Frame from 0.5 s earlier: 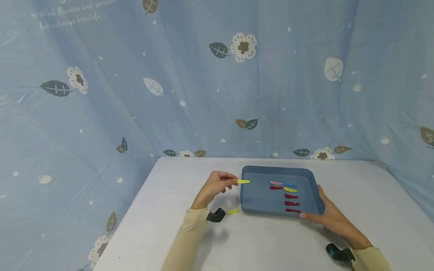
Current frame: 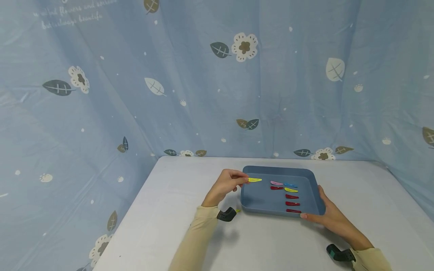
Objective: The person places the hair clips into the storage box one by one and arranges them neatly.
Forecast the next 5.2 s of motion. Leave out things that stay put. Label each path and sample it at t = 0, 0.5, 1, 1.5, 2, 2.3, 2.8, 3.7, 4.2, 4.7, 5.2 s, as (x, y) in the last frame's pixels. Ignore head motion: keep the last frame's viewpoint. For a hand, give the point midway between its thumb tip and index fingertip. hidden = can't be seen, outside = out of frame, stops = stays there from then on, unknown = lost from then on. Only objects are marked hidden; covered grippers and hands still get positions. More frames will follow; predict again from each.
yellow hair clip: (254, 180) (261, 180) (269, 181) (273, 183) (276, 185) (277, 186) (277, 190) (277, 193) stops
left hand: (248, 180) (255, 180) (263, 182) (267, 184) (270, 185) (271, 187) (271, 190) (272, 193) stops

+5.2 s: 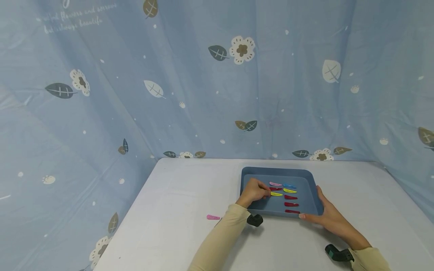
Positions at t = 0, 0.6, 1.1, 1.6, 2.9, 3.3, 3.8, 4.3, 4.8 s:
left hand: (270, 195) (269, 193) (261, 185) (243, 179) (229, 203) (229, 208) (228, 214) (228, 218) (227, 215)

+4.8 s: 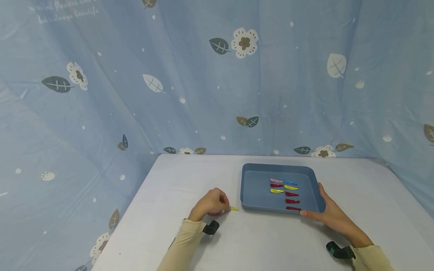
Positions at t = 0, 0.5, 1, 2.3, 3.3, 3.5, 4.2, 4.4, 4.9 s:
yellow hair clip: (233, 209) (230, 205) (228, 200) (240, 190) (256, 183) (260, 182) (270, 183) (271, 184) (275, 186)
left hand: (227, 212) (224, 205) (225, 200) (235, 191) (250, 185) (254, 184) (263, 184) (265, 184) (269, 186)

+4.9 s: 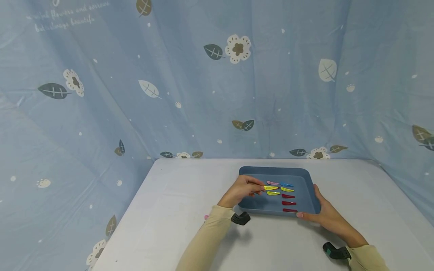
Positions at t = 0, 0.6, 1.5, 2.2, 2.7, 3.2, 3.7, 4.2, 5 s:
yellow hair clip: (271, 187) (272, 192) (274, 197) stops
left hand: (265, 188) (267, 192) (269, 198) (269, 200) (269, 201) (269, 201) (266, 199) (257, 189) (223, 182)

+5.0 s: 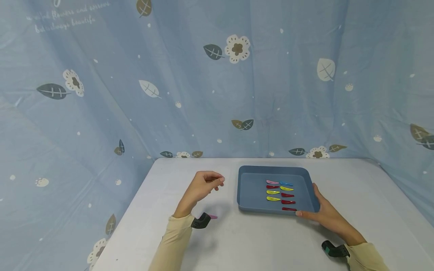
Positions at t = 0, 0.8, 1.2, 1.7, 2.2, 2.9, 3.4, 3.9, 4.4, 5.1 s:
pink hair clip: (213, 217) (213, 217) (213, 217) (213, 217) (211, 216) (211, 216) (210, 215) (211, 214) (216, 209) (224, 201)
left hand: (223, 182) (205, 196) (205, 205) (204, 214) (205, 218) (205, 220) (204, 220) (206, 216) (211, 211) (218, 202)

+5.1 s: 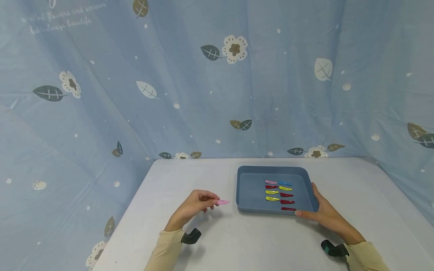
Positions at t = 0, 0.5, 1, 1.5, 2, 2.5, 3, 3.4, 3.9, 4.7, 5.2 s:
pink hair clip: (223, 202) (230, 194) (240, 190) (247, 188) (255, 188) (264, 191) (269, 195) (271, 199) (271, 202) (271, 206) (272, 207)
left hand: (217, 203) (225, 196) (233, 191) (242, 189) (249, 189) (259, 192) (264, 196) (265, 199) (266, 203) (266, 206) (267, 207)

